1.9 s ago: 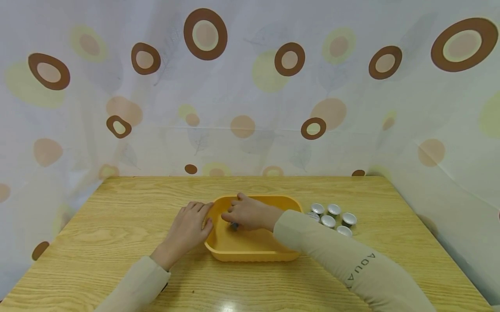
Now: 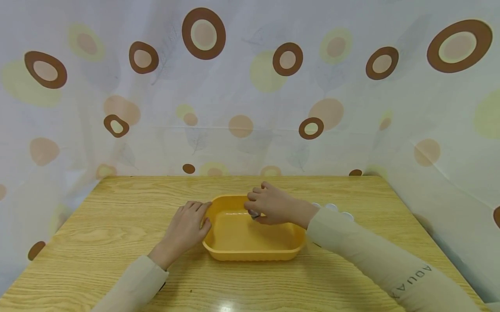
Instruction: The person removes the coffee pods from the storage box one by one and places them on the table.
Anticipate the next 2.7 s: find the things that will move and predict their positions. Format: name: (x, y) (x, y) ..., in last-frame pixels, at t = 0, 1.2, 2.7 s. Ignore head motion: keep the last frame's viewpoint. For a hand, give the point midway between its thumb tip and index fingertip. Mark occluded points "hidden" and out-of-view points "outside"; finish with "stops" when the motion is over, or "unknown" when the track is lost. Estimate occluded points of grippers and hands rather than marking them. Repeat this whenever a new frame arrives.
coffee pod with silver lid: (255, 213) (299, 211) hidden
right hand: (258, 213) (298, 210) unknown

